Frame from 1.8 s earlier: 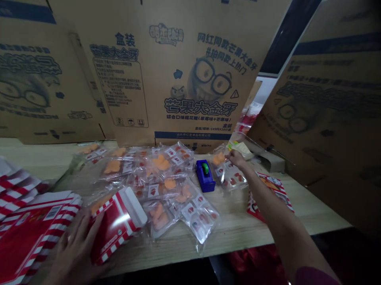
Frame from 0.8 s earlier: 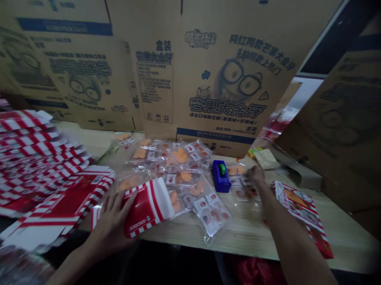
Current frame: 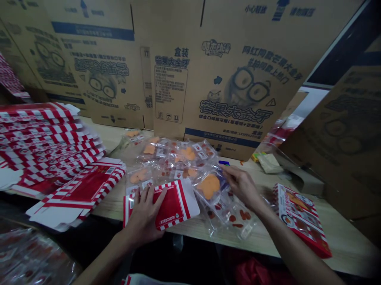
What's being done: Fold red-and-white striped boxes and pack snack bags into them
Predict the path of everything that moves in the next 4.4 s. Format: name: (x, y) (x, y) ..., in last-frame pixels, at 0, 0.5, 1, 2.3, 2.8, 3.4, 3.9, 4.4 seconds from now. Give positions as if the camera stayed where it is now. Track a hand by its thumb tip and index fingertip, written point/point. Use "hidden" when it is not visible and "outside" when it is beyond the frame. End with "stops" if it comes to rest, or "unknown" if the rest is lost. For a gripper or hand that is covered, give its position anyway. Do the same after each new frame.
red-and-white striped box: (161, 206) (161, 214) (164, 212) (191, 267) (187, 266) (186, 265) (188, 259) (188, 259)
clear snack bag: (223, 202) (209, 206) (207, 201) hidden hidden hidden hidden hidden
left hand: (159, 223)/(165, 190) (164, 230)/(172, 199) (170, 227)/(173, 197) (184, 238)/(182, 231) (178, 226)/(182, 217) (175, 219)/(174, 225) (179, 214)/(177, 222) (179, 212)/(177, 226)
right hand: (224, 174)/(216, 167) (196, 204)/(185, 198) (229, 192)/(221, 190) (208, 231)/(207, 236) (202, 230)/(197, 225) (199, 221)/(201, 226) (202, 216)/(205, 223) (204, 216)/(206, 222)

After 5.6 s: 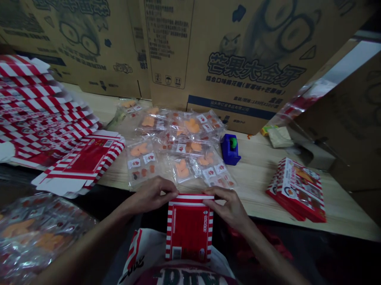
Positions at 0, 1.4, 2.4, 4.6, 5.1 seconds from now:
red-and-white striped box: (190, 229) (213, 223) (206, 241) (314, 186) (319, 183)
red-and-white striped box: (85, 160) (85, 160) (85, 160) (88, 154) (95, 163)
left hand: (177, 195)/(178, 201) (192, 192)/(190, 193) (200, 196)/(196, 200) (93, 167)/(95, 166) (111, 175)/(104, 148)

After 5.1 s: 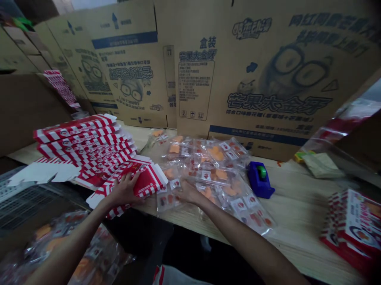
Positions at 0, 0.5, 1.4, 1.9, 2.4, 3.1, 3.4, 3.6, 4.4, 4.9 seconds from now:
red-and-white striped box: (131, 186) (128, 182) (186, 223) (194, 220) (194, 219) (193, 221) (197, 217) (200, 214) (225, 257) (231, 276)
clear snack bag: (169, 188) (191, 194) (241, 206) (244, 209) (240, 210) (234, 206) hidden hidden hidden hidden
left hand: (142, 198)/(139, 172) (135, 187)/(131, 163) (194, 240)/(194, 205) (200, 236)/(200, 203) (200, 235)/(201, 203) (200, 236)/(199, 204) (204, 231)/(201, 200) (207, 230)/(199, 198) (210, 229)/(199, 201) (220, 240)/(212, 231)

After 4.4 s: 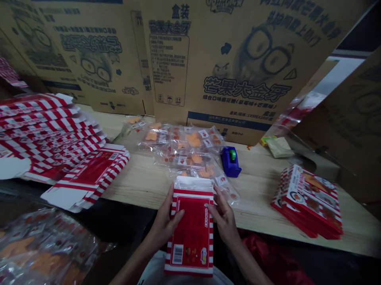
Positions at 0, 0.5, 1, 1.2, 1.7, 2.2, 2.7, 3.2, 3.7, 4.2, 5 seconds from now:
red-and-white striped box: (192, 230) (196, 243) (194, 244) (194, 247) (195, 246) (195, 244) (199, 240) (202, 234) (201, 236) (207, 248) (210, 253)
left hand: (180, 208)/(172, 184) (188, 216)/(183, 210) (184, 205)/(182, 197) (185, 208)/(186, 212) (187, 206)/(185, 207) (187, 208)/(189, 208) (191, 206)/(190, 207) (193, 205)/(191, 208) (195, 204)/(192, 207) (202, 207)/(200, 208) (207, 212)/(205, 214)
right hand: (210, 203)/(213, 186) (211, 207)/(214, 212) (208, 207)/(204, 203) (208, 207)/(204, 210) (205, 202)/(209, 207) (209, 209)/(208, 209) (218, 195)/(217, 190) (235, 163)/(234, 166) (237, 174)/(236, 177) (220, 195)/(223, 198) (211, 218)/(214, 212)

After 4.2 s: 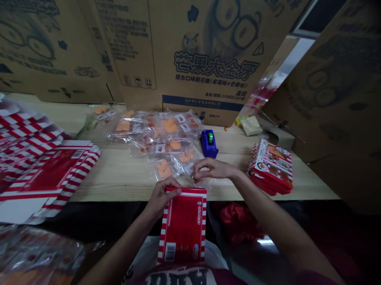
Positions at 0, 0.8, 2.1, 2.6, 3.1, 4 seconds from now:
red-and-white striped box: (184, 226) (186, 230) hidden (284, 163) (281, 163) (281, 163)
red-and-white striped box: (51, 174) (51, 174) (51, 174) (51, 174) (76, 183) (104, 192)
clear snack bag: (191, 160) (191, 160) (191, 160) (191, 160) (194, 168) (208, 182)
right hand: (197, 177)/(200, 178) (189, 198)/(193, 192) unknown

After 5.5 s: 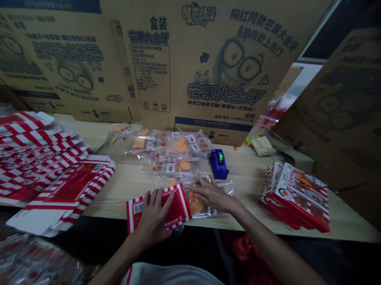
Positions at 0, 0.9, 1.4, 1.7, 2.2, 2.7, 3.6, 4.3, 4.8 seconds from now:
red-and-white striped box: (159, 210) (166, 211) (181, 227) (186, 240) (183, 249) (179, 255) (181, 249) (185, 251) (185, 247)
left hand: (169, 223)/(173, 193) (172, 225)/(177, 194) (181, 217)/(163, 188) (175, 222)/(170, 198) (175, 212)/(168, 210) (170, 215)/(171, 220) (171, 217)/(174, 213) (182, 215)/(179, 217) (182, 213)/(180, 216)
right hand: (196, 195)/(186, 187) (201, 200)/(196, 194) (199, 206)/(208, 202) (204, 215)/(205, 201) (196, 210)/(200, 204) (193, 214)/(188, 215) (196, 215)/(195, 212) (224, 176)/(224, 174) (223, 166)/(223, 168)

